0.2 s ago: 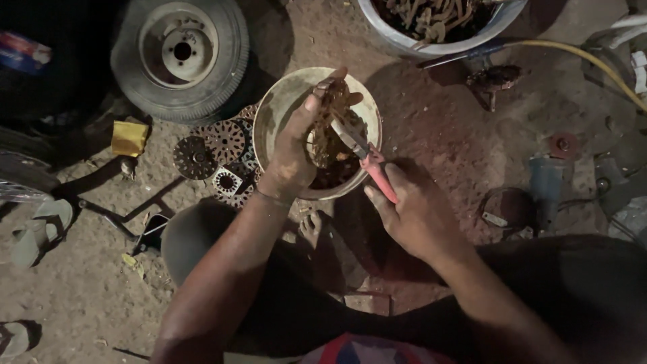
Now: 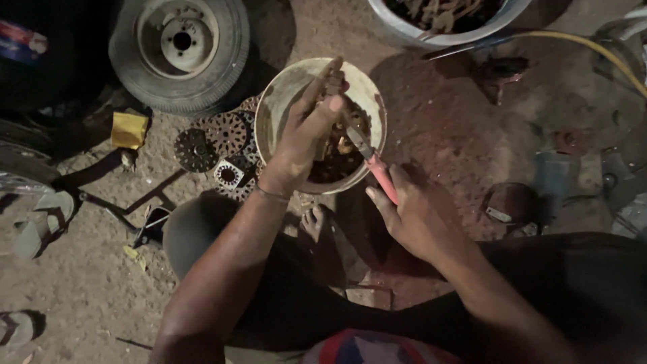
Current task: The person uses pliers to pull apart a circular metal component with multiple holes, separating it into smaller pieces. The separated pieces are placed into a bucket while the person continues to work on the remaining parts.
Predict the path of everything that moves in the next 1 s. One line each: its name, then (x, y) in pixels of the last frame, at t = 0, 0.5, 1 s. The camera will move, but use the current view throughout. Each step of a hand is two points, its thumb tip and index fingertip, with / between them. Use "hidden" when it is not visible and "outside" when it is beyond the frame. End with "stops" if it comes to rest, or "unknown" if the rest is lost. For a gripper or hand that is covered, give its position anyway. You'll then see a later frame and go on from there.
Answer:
red-handled pliers: (374, 162) (349, 191) (357, 161)
round perforated metal stator with copper windings: (332, 113) (340, 130) (314, 112)
left hand: (335, 98)/(340, 62) (294, 100)/(335, 88) (291, 99)/(338, 56)
right hand: (369, 191)/(387, 173) (363, 225)/(347, 239) (360, 203)/(356, 165)

